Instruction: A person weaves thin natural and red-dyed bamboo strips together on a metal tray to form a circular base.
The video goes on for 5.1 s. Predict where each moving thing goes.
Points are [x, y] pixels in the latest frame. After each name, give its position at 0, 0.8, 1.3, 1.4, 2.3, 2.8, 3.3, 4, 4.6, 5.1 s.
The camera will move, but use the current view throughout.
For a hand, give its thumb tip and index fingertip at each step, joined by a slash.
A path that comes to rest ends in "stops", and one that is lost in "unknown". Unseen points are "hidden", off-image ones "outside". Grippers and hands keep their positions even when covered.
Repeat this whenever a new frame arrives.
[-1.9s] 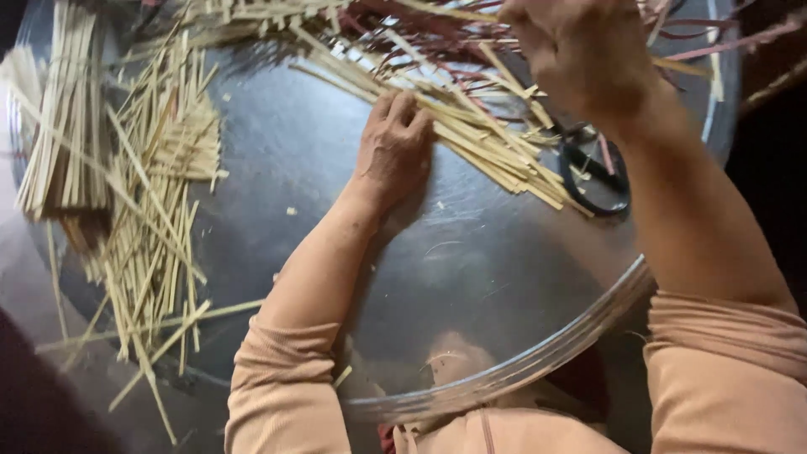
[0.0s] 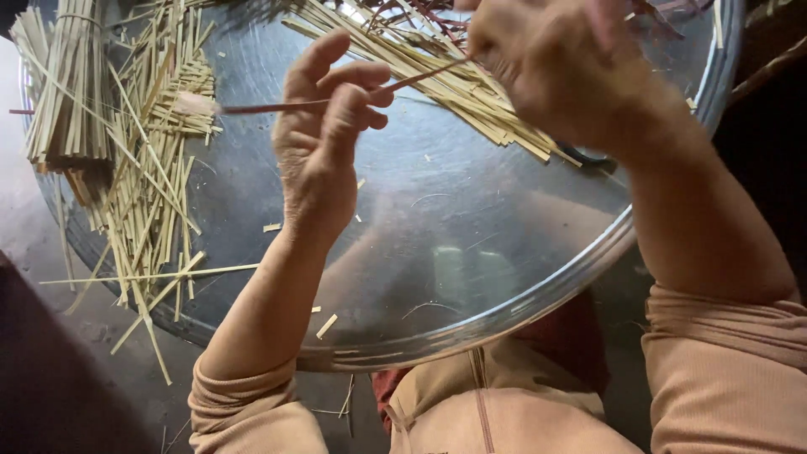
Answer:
red bamboo strip: [271, 108] [303, 164] [234, 181] [244, 188] [350, 163] [379, 183] stops
left hand: [355, 96]/[349, 57] [286, 173]/[278, 165] [222, 169]/[211, 154] [247, 173]/[235, 156] [341, 150]/[329, 117] [332, 137]/[296, 109] [410, 200]/[387, 202] [410, 200]/[391, 215] [418, 208]/[387, 185] [421, 211]/[389, 188]
right hand: [470, 38]/[477, 62] [501, 68]/[520, 95] [545, 97]/[547, 66] [538, 140]/[531, 97] [462, 244]/[439, 224] [441, 242]/[423, 226] [428, 243]/[416, 222] outside unknown

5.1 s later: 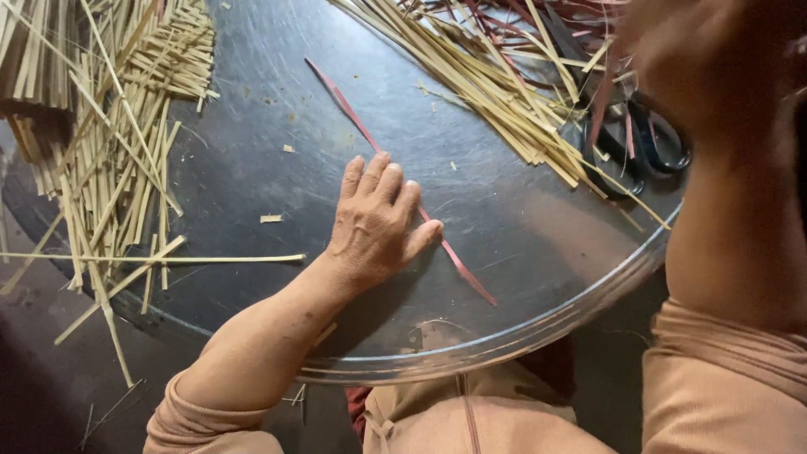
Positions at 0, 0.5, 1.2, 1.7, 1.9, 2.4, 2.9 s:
red bamboo strip: [603, 101] [431, 163] [426, 185] [428, 196] [421, 188] [413, 184] [419, 189]
left hand: [442, 223]/[412, 194] [442, 224]/[415, 175] [437, 224]/[426, 172] [438, 219]/[426, 178] [442, 222]/[422, 196] [442, 223]/[425, 188] [442, 224]/[424, 187]
right hand: [581, 49]/[585, 79] [459, 180]/[427, 162] [433, 178]/[448, 177] [392, 135]/[384, 126] [391, 119]/[379, 118] [337, 84]/[329, 69] [328, 74]/[318, 79]

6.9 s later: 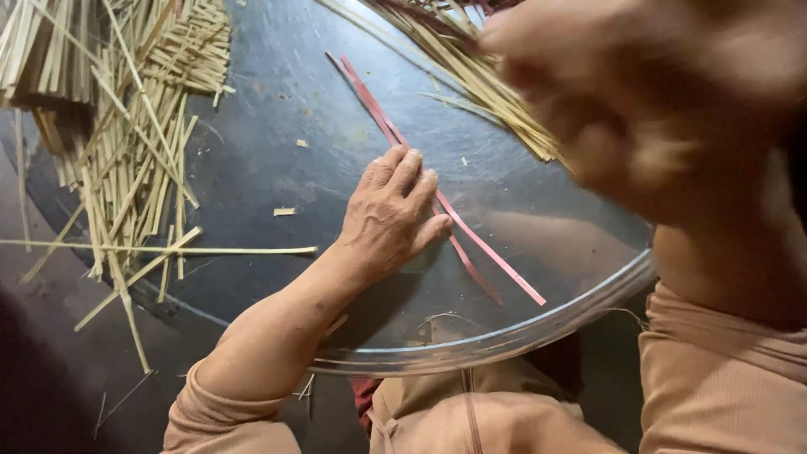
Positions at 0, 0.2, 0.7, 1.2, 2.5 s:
red bamboo strip: hidden [490, 138] [436, 189] [435, 182] [460, 193]
left hand: [450, 221]/[430, 179] [452, 216]/[429, 177] [449, 217]/[433, 167] [451, 215]/[455, 178] [451, 220]/[458, 185]
right hand: [487, 37]/[472, 53] [456, 101]/[427, 85] [426, 134]/[412, 118] [419, 138]/[416, 146] [462, 229]/[471, 218]

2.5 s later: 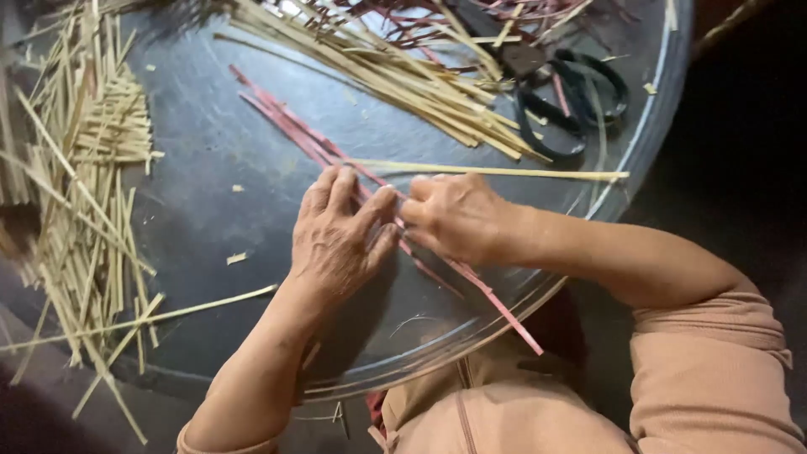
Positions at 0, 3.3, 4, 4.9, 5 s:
red bamboo strip: [393, 198] [377, 181] [367, 183] stops
red bamboo strip: hidden [593, 82] [367, 141] [358, 156] [358, 156]
right hand: [406, 231]/[412, 219] outside [391, 176]/[391, 176] [394, 205]/[388, 205] [391, 209]/[386, 205]

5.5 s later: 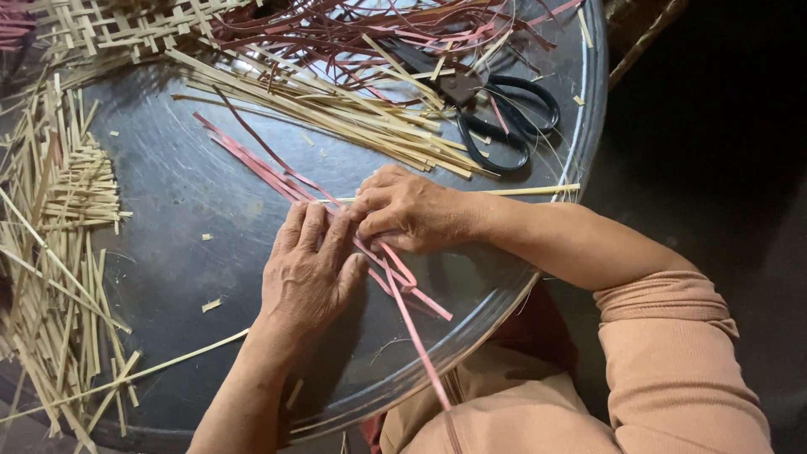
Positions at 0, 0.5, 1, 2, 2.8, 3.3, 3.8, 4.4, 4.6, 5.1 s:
red bamboo strip: [315, 221] [314, 229] [313, 219] [316, 221] [323, 225] [322, 224] [323, 229] [320, 237] [320, 234] [313, 228]
red bamboo strip: [324, 213] [322, 225] [323, 216] [328, 220] [334, 224] [335, 225] [333, 227] [331, 229] [329, 227] [320, 219]
red bamboo strip: [353, 233] [347, 237] [350, 233] [352, 233] [358, 237] [360, 237] [355, 237] [349, 238] [344, 231] [334, 215]
red bamboo strip: [322, 190] [324, 206] [323, 196] [326, 197] [333, 201] [331, 199] [326, 197] [321, 196] stops
left hand: [363, 254]/[349, 207] [364, 253]/[348, 212] [360, 252]/[344, 210] [355, 252]/[345, 212] [364, 252]/[347, 210] [362, 253]/[345, 210] [354, 246]/[330, 199] [273, 178]/[242, 142] [233, 192]/[216, 143] [376, 258]/[370, 218]
right hand: [368, 246]/[363, 242] [380, 251]/[368, 248] [381, 249]/[362, 249] [380, 261]/[354, 265] [411, 325]/[367, 294] [413, 322]/[370, 290] [409, 321]/[370, 289] stops

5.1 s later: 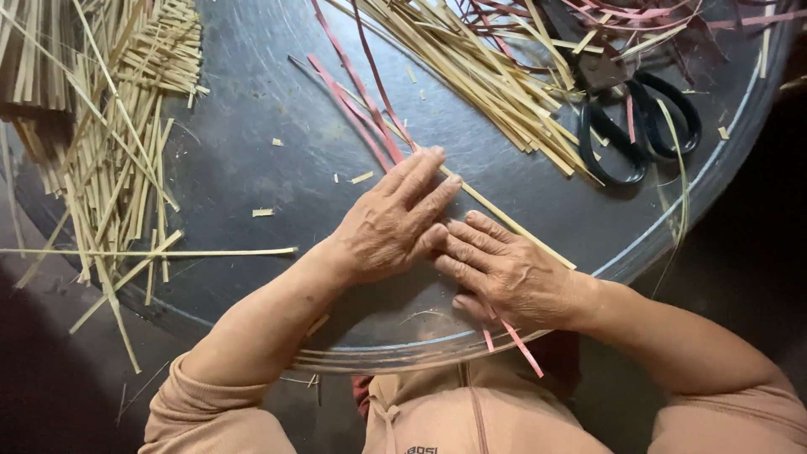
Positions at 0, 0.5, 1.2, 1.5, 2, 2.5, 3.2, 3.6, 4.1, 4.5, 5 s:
red bamboo strip: [401, 164] [412, 173] [412, 170] [407, 171] [403, 169] [399, 171] [400, 177] [401, 181] stops
red bamboo strip: [416, 165] [427, 178] [425, 183] [422, 178] [420, 171] [415, 168] [412, 172] stops
natural bamboo strip: [459, 183] [459, 183] [459, 183] [459, 183] [459, 183] [459, 183] [450, 165] [449, 162] [526, 170] stops
left hand: [444, 225]/[452, 181] [439, 202]/[448, 190] [435, 216]/[441, 195] [428, 215]/[441, 193] [433, 214]/[439, 190] [429, 207]/[437, 191] [434, 219]/[441, 193] [438, 226]/[440, 194] [436, 224]/[435, 193] [434, 222]/[439, 196] [426, 220]/[443, 193]
right hand: [448, 296]/[430, 256] [452, 293]/[430, 253] [451, 294]/[430, 252] [451, 294]/[428, 251] [451, 291]/[427, 253] [458, 303]/[430, 258] [536, 200]/[527, 184] [525, 205]/[518, 196] [521, 218]/[525, 212] [462, 277]/[443, 263] [451, 281]/[426, 259]

